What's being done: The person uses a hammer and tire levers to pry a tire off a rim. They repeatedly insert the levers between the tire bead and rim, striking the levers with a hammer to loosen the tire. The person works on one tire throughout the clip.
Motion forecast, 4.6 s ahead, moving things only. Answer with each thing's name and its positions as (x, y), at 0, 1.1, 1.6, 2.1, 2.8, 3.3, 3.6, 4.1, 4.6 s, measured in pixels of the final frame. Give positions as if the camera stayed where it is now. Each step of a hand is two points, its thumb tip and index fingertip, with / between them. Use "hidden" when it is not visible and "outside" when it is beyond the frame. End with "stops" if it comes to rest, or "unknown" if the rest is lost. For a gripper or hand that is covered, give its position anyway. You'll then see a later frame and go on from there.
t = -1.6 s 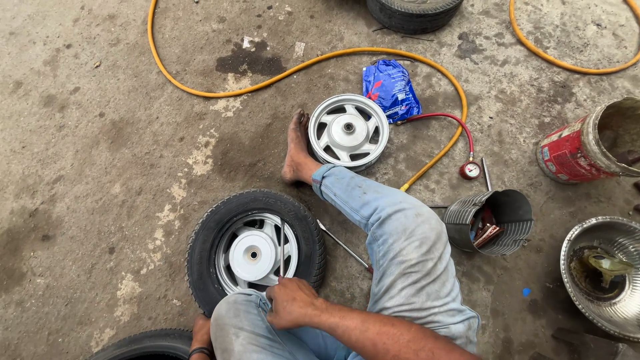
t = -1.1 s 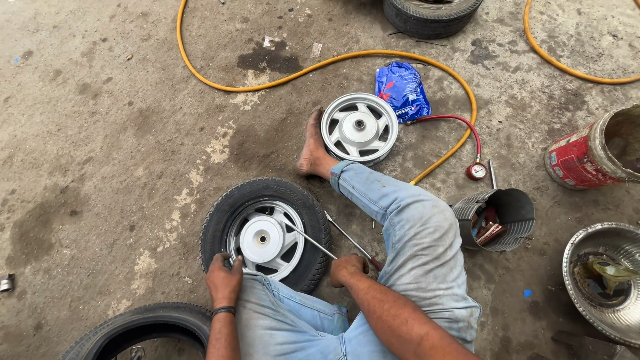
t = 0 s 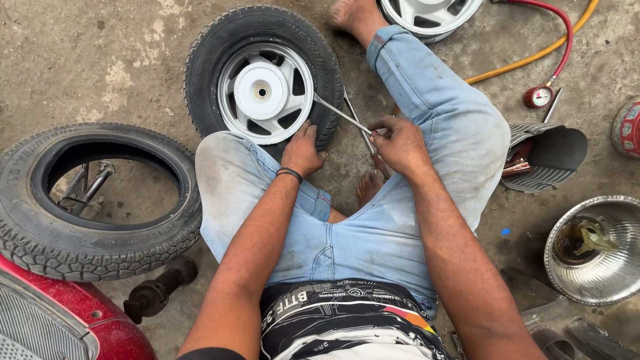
black tire on a silver rim: (263, 88) (268, 109) (270, 129) (264, 114) (280, 144) (298, 145) (310, 142) (315, 101) (300, 80)
tire lever with a red handle: (352, 120) (352, 133) (353, 153) (312, 143) (303, 168) (323, 174) (330, 171) (348, 148) (372, 125)
left hand: (322, 155)/(313, 126) (342, 152)/(327, 120) (350, 150)/(346, 151) (330, 138)/(334, 132) (319, 150)/(319, 152) (319, 185)/(300, 155) (329, 182)/(311, 151) (333, 141)/(326, 133) (345, 128)/(338, 131)
right hand: (372, 139)/(371, 128) (366, 164)/(367, 150) (369, 169)/(365, 160) (257, 190)/(278, 179) (255, 206)/(260, 193) (300, 221)/(303, 205) (309, 211)/(311, 173) (354, 190)/(352, 189) (386, 158)/(384, 137)

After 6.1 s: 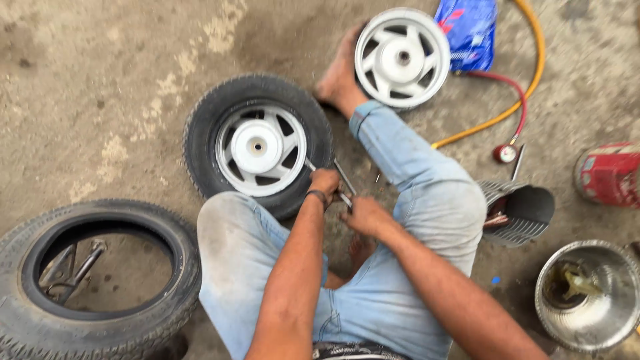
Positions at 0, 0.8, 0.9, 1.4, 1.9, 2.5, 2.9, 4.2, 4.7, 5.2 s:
black tire on a silver rim: (258, 147) (258, 147) (258, 147) (260, 165) (273, 173) (217, 162) (217, 162) (217, 162) (217, 162) (252, 142)
tire lever with a red handle: (337, 191) (331, 197) (332, 195) (314, 197) (291, 200) (315, 212) (310, 202) (312, 209) (310, 206) (311, 181)
left hand: (337, 174)/(333, 175) (326, 179)/(331, 180) (327, 178)/(331, 182) (293, 171)/(311, 174) (294, 186)/(305, 188) (305, 197)/(306, 188) (304, 202)/(300, 196) (310, 206)/(302, 212) (303, 199)/(299, 202) (295, 189)/(278, 158)
right hand: (343, 213)/(355, 209) (344, 222)/(341, 202) (339, 220)/(342, 202) (258, 186)/(270, 184) (233, 237)/(235, 231) (322, 232)/(309, 218) (334, 230)/(323, 207) (315, 214)/(312, 207) (328, 220)/(330, 214) (331, 200)/(333, 195)

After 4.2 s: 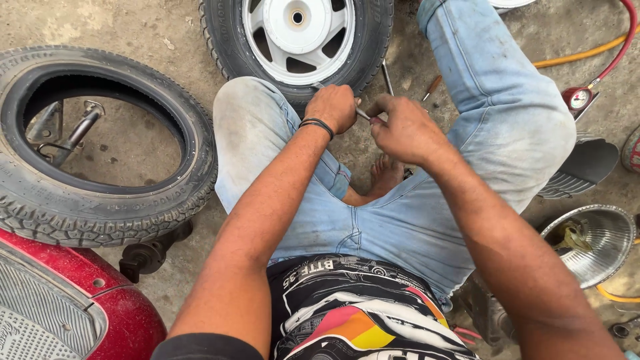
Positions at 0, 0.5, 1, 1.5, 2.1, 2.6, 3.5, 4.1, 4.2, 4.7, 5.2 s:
black tire on a silver rim: (296, 28) (296, 28) outside (303, 0) outside outside (436, 92) outside outside outside hidden
tire lever with a red handle: (359, 112) (357, 107) (373, 76) (411, 74) (397, 85) (401, 90) (400, 128) stops
left hand: (356, 106)/(343, 110) (349, 93)/(342, 95) (346, 78)/(338, 26) (362, 45)/(353, 29) (350, 74)/(340, 25) (357, 88)/(337, 27) (381, 19)/(371, 9) outside outside outside (365, 48)/outside
right hand: (368, 126)/(366, 114) (377, 135)/(381, 127) (390, 112)/(393, 105) (406, 102)/(412, 101) (389, 121)/(394, 115) (374, 113)/(384, 110) (459, 5)/(446, 24) outside outside outside (427, 24)/outside

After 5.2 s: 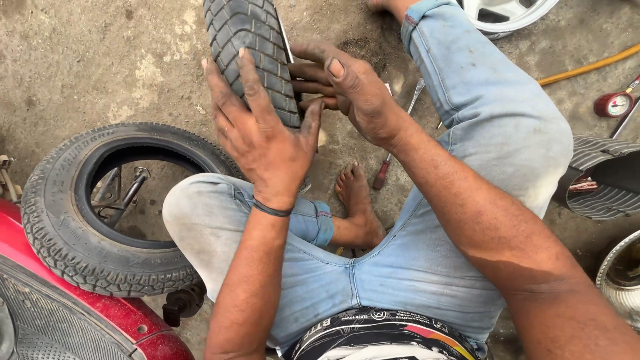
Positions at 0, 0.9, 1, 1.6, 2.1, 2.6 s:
black tire on a silver rim: (255, 60) (241, 77) (238, 76) (211, 94) (206, 99) (189, 97)
tire lever with a red handle: (398, 138) (398, 138) (398, 138) (374, 123) (377, 125) (367, 132)
left hand: (314, 95)/(241, 50) (236, 73)/(172, 12) (240, 75)/(178, 15) (237, 75)/(184, 25) (230, 61)/(172, 52) (196, 42)/(158, 50)
right hand: (338, 66)/(301, 44) (373, 124)/(384, 113) (371, 120)/(382, 110) (361, 170)/(359, 147) (364, 166)/(376, 151) (349, 132)/(361, 125)

